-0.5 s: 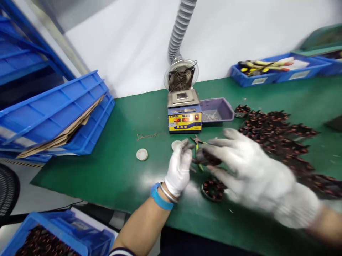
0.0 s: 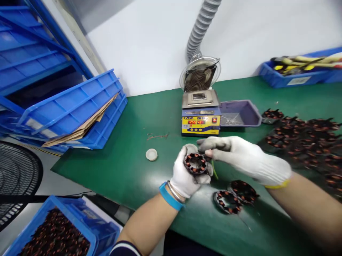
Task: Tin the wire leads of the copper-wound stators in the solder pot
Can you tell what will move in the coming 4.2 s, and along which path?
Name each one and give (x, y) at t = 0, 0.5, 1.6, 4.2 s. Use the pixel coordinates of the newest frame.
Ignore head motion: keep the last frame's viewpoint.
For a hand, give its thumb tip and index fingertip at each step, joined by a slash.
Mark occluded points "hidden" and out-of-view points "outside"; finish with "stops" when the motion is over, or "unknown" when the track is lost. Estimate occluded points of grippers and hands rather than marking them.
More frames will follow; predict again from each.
copper-wound stator: (196, 165) (205, 171) (201, 160) (198, 83)
left hand: (187, 143)/(200, 157) (183, 145)/(201, 161) (206, 154)/(209, 160) (196, 156)/(196, 151)
right hand: (204, 152)/(200, 152) (215, 161)/(210, 162) unknown

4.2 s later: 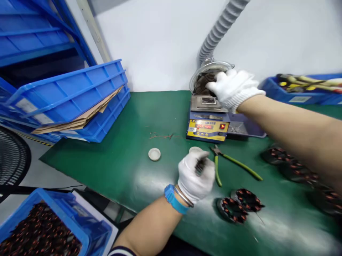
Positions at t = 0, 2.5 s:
left hand: (209, 160)/(209, 155) (192, 147)/(210, 155)
right hand: (207, 82)/(220, 83) (216, 177)/(216, 151)

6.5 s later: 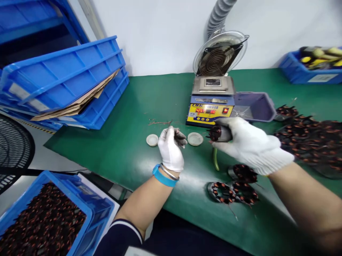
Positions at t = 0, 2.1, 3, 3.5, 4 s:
copper-wound stator: (219, 133) (229, 60) (288, 142) (266, 190) (266, 190)
left hand: (171, 123)/(175, 132) (184, 130)/(190, 139) (187, 128)/(189, 137) (181, 125)/(185, 133) (185, 125)/(189, 133)
right hand: (212, 140)/(216, 122) (212, 65)/(235, 56) (269, 147)/(288, 132) (326, 207)/outside outside

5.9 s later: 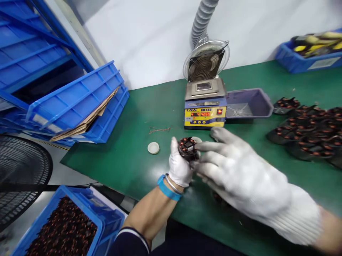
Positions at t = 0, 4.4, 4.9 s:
copper-wound stator: (188, 149) hidden (201, 133)
left hand: (170, 132)/(195, 141) (161, 134)/(168, 139) (162, 134)/(171, 140)

